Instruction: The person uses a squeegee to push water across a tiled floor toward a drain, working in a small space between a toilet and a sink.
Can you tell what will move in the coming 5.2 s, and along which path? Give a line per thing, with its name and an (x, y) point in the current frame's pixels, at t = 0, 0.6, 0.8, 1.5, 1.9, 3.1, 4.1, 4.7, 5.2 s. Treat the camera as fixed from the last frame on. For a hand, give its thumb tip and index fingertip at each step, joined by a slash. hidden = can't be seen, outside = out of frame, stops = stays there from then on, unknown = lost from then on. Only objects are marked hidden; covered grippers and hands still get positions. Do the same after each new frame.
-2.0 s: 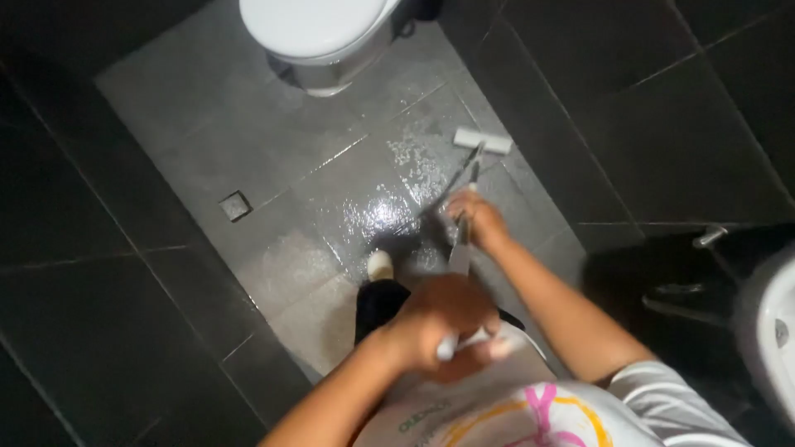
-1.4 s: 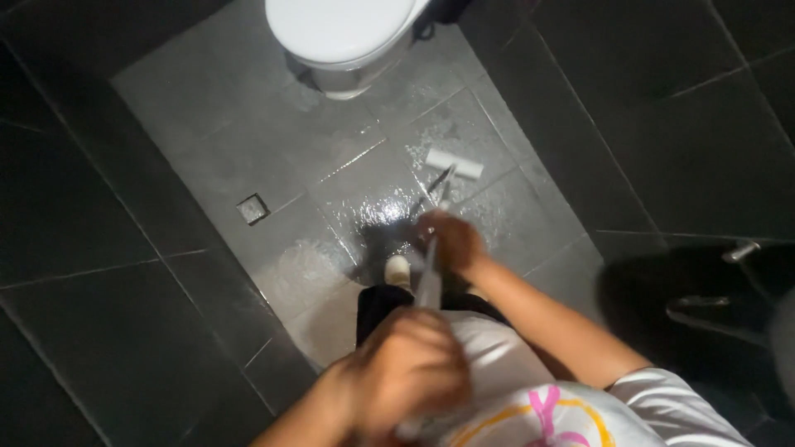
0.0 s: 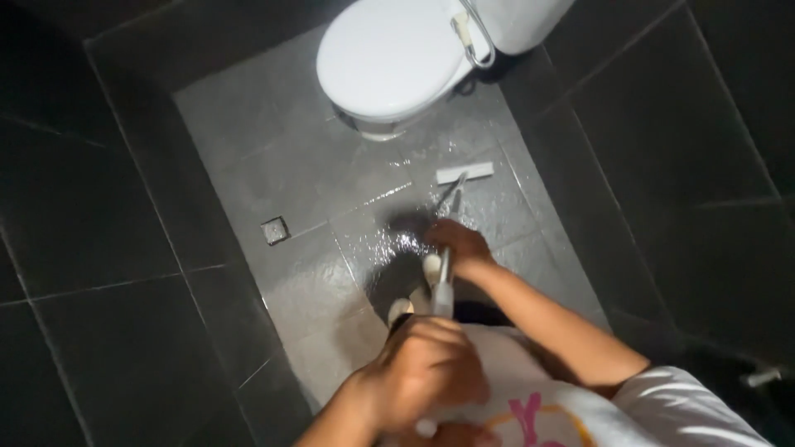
long-handled white floor squeegee: (446, 264) (455, 244) (483, 191) (461, 200) (377, 309) (271, 323) (192, 424) (121, 361) (65, 246)
left hand: (461, 417)/(472, 394) (510, 348)/(512, 340) (545, 306)/(544, 298) (520, 299)/(513, 285) outside/(416, 437) outside outside outside outside
right hand: (438, 248)/(428, 237) (444, 244)/(437, 232) (461, 189)/(455, 183) (442, 194)/(433, 183) (372, 291)/(365, 289) (296, 276)/(289, 274) (246, 361)/(234, 359) (201, 316)/(190, 315) (137, 237)/(133, 229)

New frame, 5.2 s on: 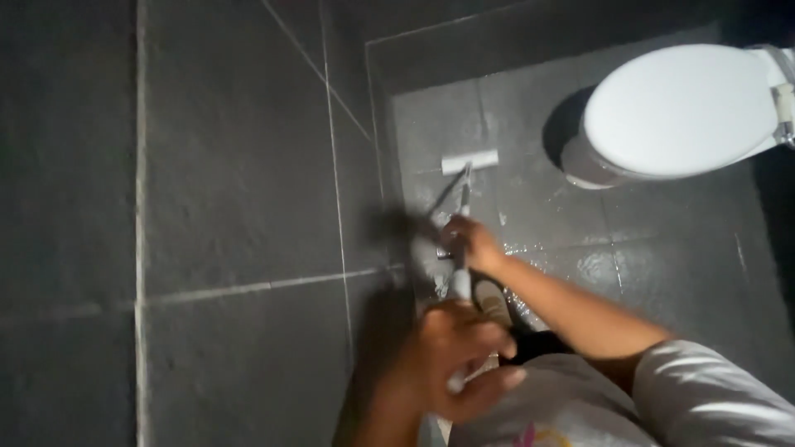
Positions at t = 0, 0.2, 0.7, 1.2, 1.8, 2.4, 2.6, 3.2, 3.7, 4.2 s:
long-handled white floor squeegee: (461, 261) (397, 258) (395, 216) (396, 210) (387, 230) (379, 225) (394, 195) (389, 227) (416, 228) (439, 195)
left hand: (511, 374)/(500, 363) (380, 340)/(386, 330) (395, 297)/(396, 280) (387, 270)/(385, 258) (376, 312)/(375, 293) (361, 301)/(357, 284) (403, 249)/(402, 245) (373, 294)/(370, 285) (397, 288)/(397, 280) (413, 242)/(419, 241)
right hand: (447, 250)/(447, 242) (407, 251)/(403, 246) (403, 215)/(401, 206) (411, 206)/(401, 199) (407, 226)/(392, 219) (395, 224)/(388, 219) (402, 196)/(398, 191) (402, 220)/(401, 220) (429, 229)/(430, 222) (443, 194)/(446, 192)

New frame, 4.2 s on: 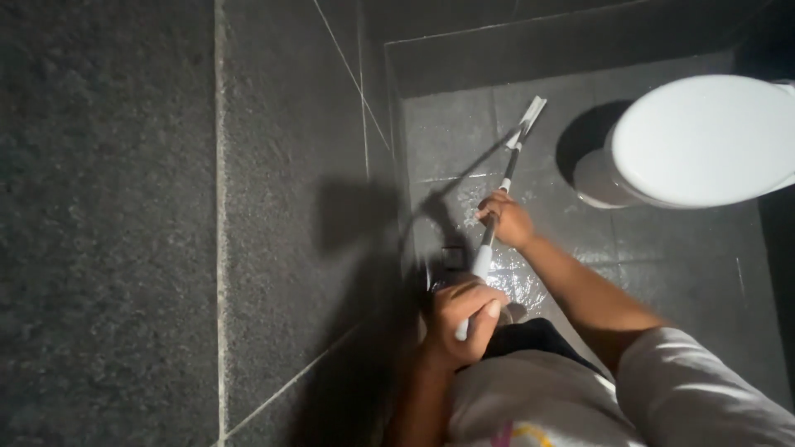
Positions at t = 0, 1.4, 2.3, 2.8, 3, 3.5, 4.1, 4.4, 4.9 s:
long-handled white floor squeegee: (491, 230) (541, 263) (631, 163) (675, 107) (627, 112) (579, 137) (505, 148) (517, 200) (497, 184)
left hand: (495, 304)/(503, 303) (599, 371)/(590, 370) (763, 210)/(757, 207) (761, 135)/(763, 129) (720, 124)/(720, 126) (739, 139)/(723, 128) (637, 140)/(628, 140) (646, 203)/(620, 191) (621, 246)/(592, 237)
right hand: (478, 218)/(480, 216) (517, 238)/(522, 237) (577, 173)/(576, 170) (627, 118)/(629, 115) (581, 128)/(578, 121) (534, 149)/(523, 135) (453, 166)/(452, 160) (472, 226)/(474, 222) (458, 174)/(453, 177)

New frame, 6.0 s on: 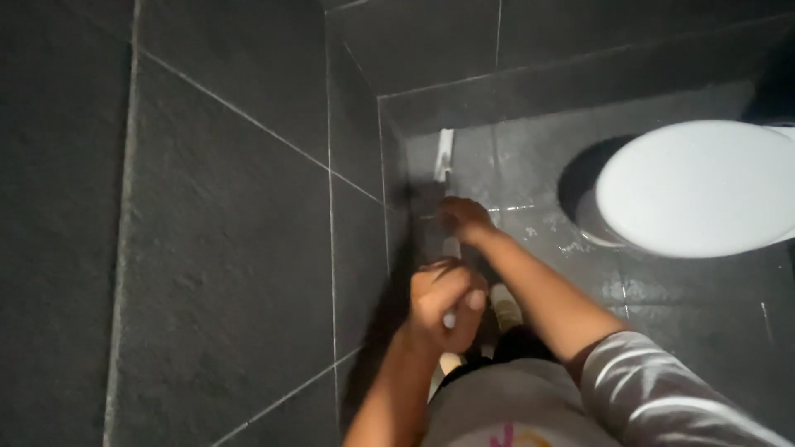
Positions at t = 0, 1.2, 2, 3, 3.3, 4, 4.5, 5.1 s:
long-handled white floor squeegee: (451, 242) (475, 264) (567, 172) (680, 124) (626, 143) (640, 145) (673, 110) (627, 139)
left hand: (479, 288)/(481, 295) (492, 377)/(482, 361) (641, 236)/(621, 232) outside/(764, 152) (760, 179)/(708, 176) (735, 173)/(688, 176) (742, 100)/(759, 82) (683, 147)/(690, 140)
right hand: (446, 221)/(442, 216) (475, 253)/(471, 250) (545, 171)/(538, 166) (639, 130)/(629, 132) (591, 145)/(583, 138) (611, 140)/(601, 136) (638, 128)/(639, 120) (600, 148)/(600, 136)

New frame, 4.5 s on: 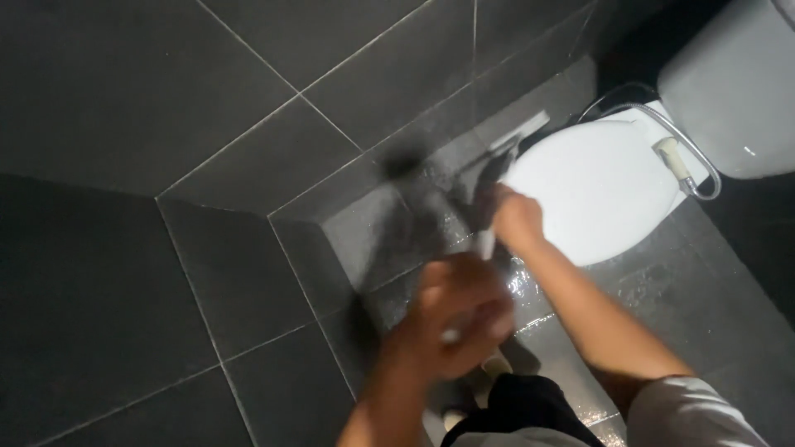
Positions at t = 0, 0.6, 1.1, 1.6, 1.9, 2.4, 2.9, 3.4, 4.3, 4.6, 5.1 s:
long-handled white floor squeegee: (489, 226) (467, 260) (407, 368) (374, 444) outside outside outside outside outside outside outside
left hand: (495, 314)/(499, 298) (471, 364)/(475, 355) outside outside outside outside outside outside outside outside outside
right hand: (489, 204)/(488, 193) (467, 229)/(463, 216) (405, 313)/(403, 301) (381, 373)/(367, 365) outside outside outside outside outside outside outside

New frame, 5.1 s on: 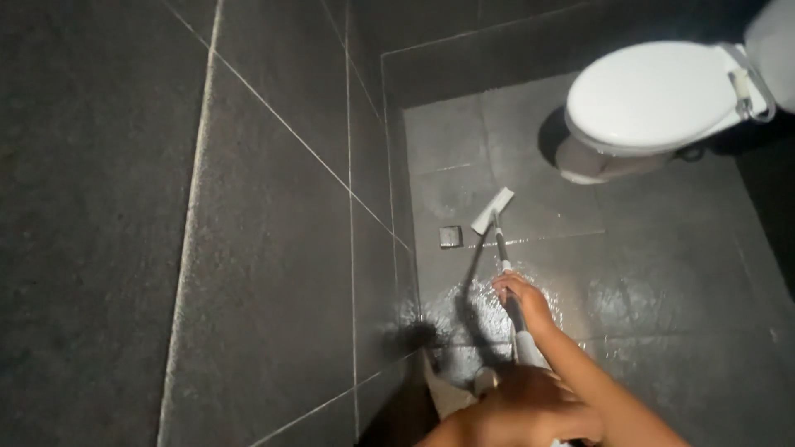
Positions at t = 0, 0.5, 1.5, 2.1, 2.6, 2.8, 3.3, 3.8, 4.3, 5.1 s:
long-handled white floor squeegee: (514, 310) (504, 317) (466, 296) (437, 248) (428, 323) (465, 360) (526, 371) (584, 390) outside outside
left hand: outside/(568, 438) outside (466, 365)/(453, 370) (441, 287)/(443, 295) (464, 403)/(463, 398) outside outside outside outside outside
right hand: (507, 290)/(498, 284) (503, 297)/(492, 294) (471, 286)/(466, 275) (434, 244)/(429, 237) (421, 321)/(418, 315) (456, 357)/(452, 342) (520, 348)/(509, 337) (562, 350)/(560, 341) outside outside

